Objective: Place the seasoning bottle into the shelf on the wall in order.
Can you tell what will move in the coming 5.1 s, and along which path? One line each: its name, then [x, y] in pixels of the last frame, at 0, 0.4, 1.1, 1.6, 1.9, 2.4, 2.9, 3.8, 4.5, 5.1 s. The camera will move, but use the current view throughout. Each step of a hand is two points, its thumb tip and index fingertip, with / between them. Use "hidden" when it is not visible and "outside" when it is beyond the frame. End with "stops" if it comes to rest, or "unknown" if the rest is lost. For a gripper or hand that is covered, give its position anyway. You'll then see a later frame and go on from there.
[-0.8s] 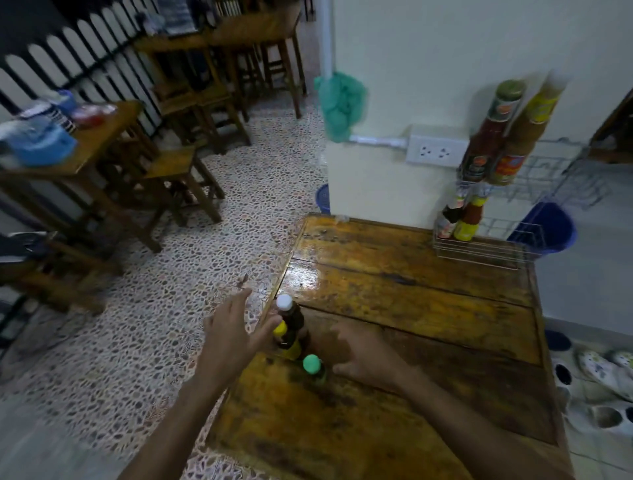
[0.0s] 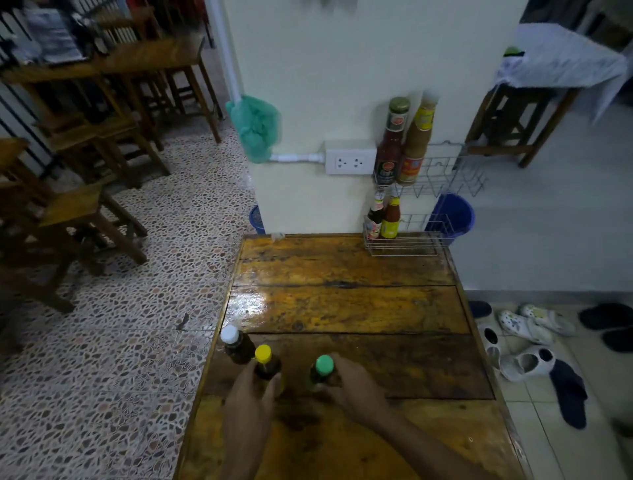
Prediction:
dark bottle with yellow cap: [267, 367] [394, 246] [412, 217] [407, 209] stops
small dark bottle with green cap: [322, 374] [429, 255] [420, 220] stops
dark bottle with white cap: [239, 346] [239, 346] [239, 346] [239, 346] [239, 346] [239, 346] [239, 346] [294, 344] [453, 222] [441, 209]
left hand: [285, 376]/[269, 357] [406, 252]/[396, 234] [416, 220]/[404, 208] [412, 216]/[398, 209] [407, 222]/[403, 218] [407, 230]/[398, 224] [352, 307]/[347, 305] unknown
right hand: [321, 380]/[329, 349] [424, 256]/[427, 242] [420, 223]/[422, 222] [420, 213]/[423, 209] [416, 223]/[422, 212] [421, 226]/[432, 216] [371, 262]/[379, 250] [307, 355]/[299, 321] [448, 224]/[452, 211] [436, 216]/[444, 209]

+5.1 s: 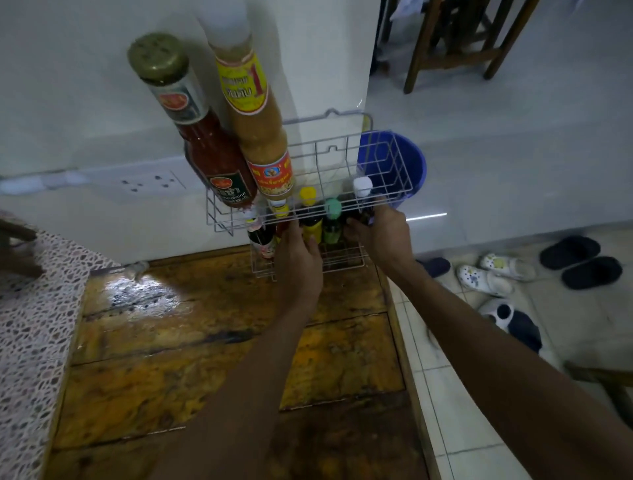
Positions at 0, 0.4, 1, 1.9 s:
left hand: [310, 232]/[293, 214] [310, 217]/[295, 221] [302, 218]/[290, 207] [318, 252]/[304, 231]

